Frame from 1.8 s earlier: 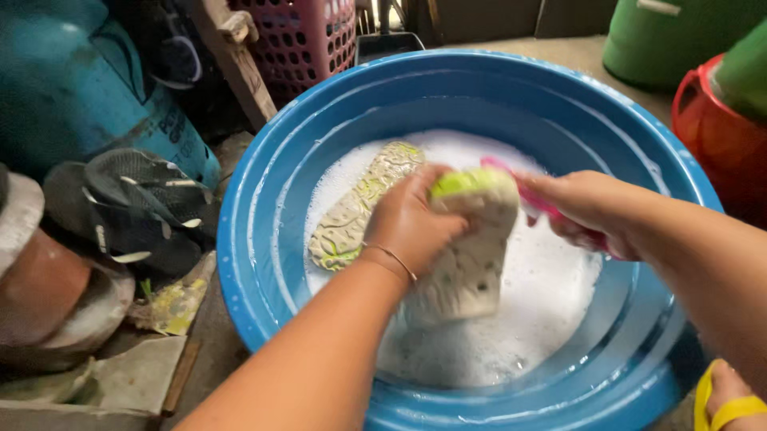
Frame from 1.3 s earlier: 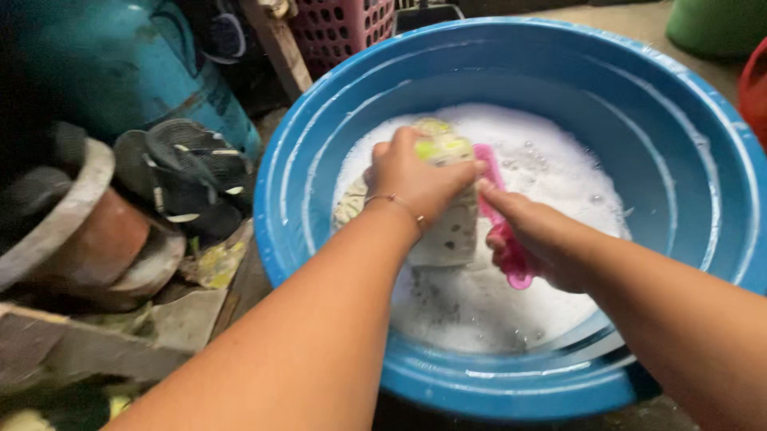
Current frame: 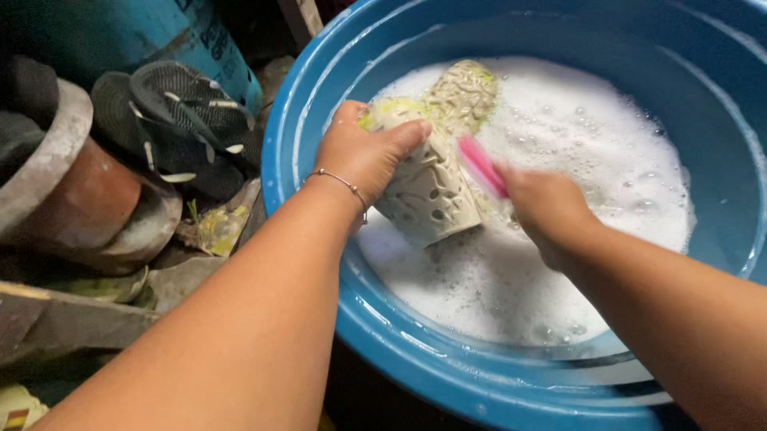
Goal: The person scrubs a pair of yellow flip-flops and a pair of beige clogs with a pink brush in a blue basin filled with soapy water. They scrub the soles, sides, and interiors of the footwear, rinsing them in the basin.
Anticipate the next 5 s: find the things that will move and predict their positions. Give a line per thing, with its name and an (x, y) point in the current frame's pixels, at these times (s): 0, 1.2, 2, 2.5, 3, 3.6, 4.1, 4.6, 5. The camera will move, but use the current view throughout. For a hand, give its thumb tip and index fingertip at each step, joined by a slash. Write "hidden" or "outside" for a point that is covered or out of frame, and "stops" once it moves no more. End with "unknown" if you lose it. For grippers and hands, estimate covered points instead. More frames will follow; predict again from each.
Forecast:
beige clog with green trim: (425, 186) (444, 162) (483, 155) (463, 175) (464, 185) (471, 156) (469, 182) (477, 192) (484, 185)
pink scrub brush: (483, 168) (514, 96) (443, 155) (474, 144) (476, 124) (435, 167) (505, 153) (541, 176) (527, 155)
left hand: (432, 122)/(372, 103) (401, 116)/(352, 173) (419, 146)/(390, 165) (445, 141)/(406, 166) (454, 149)/(421, 162) (404, 130)/(386, 170) (479, 203)/(440, 151) (457, 203)/(418, 156) (458, 206)/(433, 153)
right hand: (499, 160)/(491, 197) (509, 130)/(510, 106) (438, 197)/(426, 171) (472, 196)/(453, 156) (490, 159)/(479, 142) (421, 190)/(411, 145) (500, 170)/(488, 155) (535, 190)/(526, 183) (521, 174)/(508, 156)

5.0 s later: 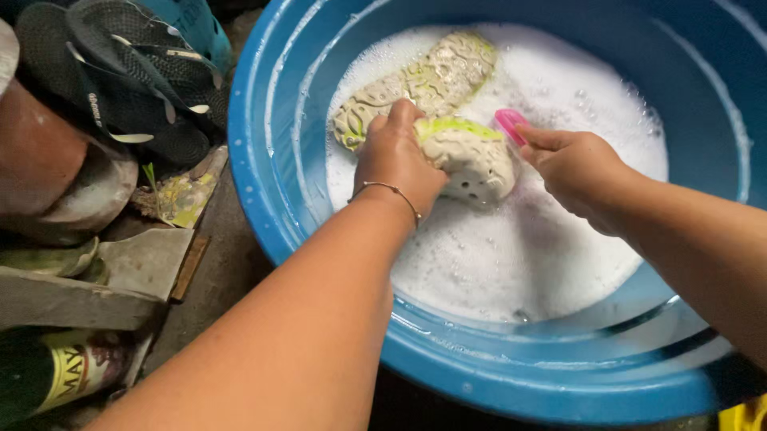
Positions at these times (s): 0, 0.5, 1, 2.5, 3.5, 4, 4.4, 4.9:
beige clog with green trim: (467, 158) (463, 156) (493, 195) (451, 141) (455, 134) (490, 118) (523, 90) (578, 70)
pink scrub brush: (513, 128) (521, 122) (548, 224) (528, 152) (486, 84) (582, 225) (536, 19) outside
left hand: (440, 178)/(417, 121) (437, 177)/(403, 121) (450, 281)/(443, 245) (423, 90)/(371, 100) (461, 116)/(412, 133) (497, 87)/(431, 78) (562, 120)/(486, 87) (611, 116)/(540, 71)
right hand: (506, 148)/(493, 129) (528, 151)/(516, 133) (512, 184)/(519, 197) (514, 156)/(503, 141) (494, 102)/(486, 70) (555, 177)/(557, 170) (566, 36)/(543, 29) (623, 13)/(586, 7)

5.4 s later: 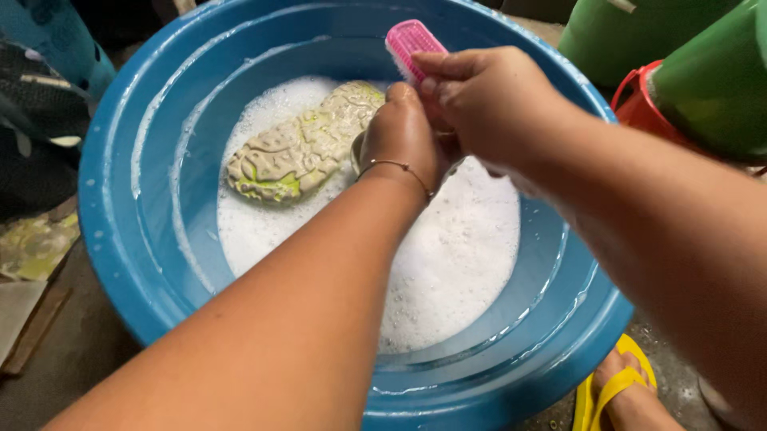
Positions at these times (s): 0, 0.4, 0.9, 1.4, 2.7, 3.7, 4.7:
beige clog with green trim: (363, 150) (427, 104) (388, 133) (371, 143) (354, 179) (332, 196) (350, 197)
pink scrub brush: (416, 57) (504, 115) (447, 155) (438, 198) (397, 169) (350, 177) (369, 187)
left hand: (395, 91)/(424, 97) (469, 95)/(352, 91) (417, 144)/(338, 96) (414, 151)/(341, 84) (362, 132)/(316, 98) (314, 226)/(284, 139) (345, 213)/(296, 137)
right hand: (422, 88)/(406, 75) (480, 144)/(501, 96) (427, 167)/(410, 91) (432, 178)/(426, 183) (396, 165)/(387, 172) (346, 181)/(337, 177) (353, 178)/(343, 164)

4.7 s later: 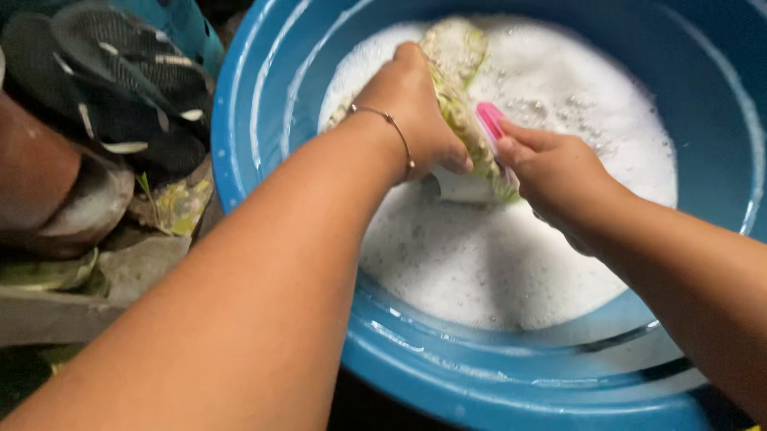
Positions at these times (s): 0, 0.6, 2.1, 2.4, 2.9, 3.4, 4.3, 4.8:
beige clog with green trim: (467, 141) (468, 136) (493, 133) (483, 133) (454, 107) (507, 49) (521, 80) (526, 88)
pink scrub brush: (493, 129) (512, 118) (549, 33) (606, 118) (495, 71) (539, 113) (554, 67) (563, 23)
left hand: (461, 160)/(410, 72) (445, 175)/(425, 67) (452, 36)/(460, 75) (421, 57)/(436, 80) (429, 56)/(415, 92) (529, 49)/(486, 53) outside/(496, 23) outside/(498, 24)
right hand: (475, 118)/(461, 102) (524, 138)/(510, 131) (527, 92)/(539, 8) (608, 122)/(599, 150) (497, 94)/(497, 75) (513, 121)/(499, 128) (552, 74)/(526, 80) (545, 51)/(526, 38)

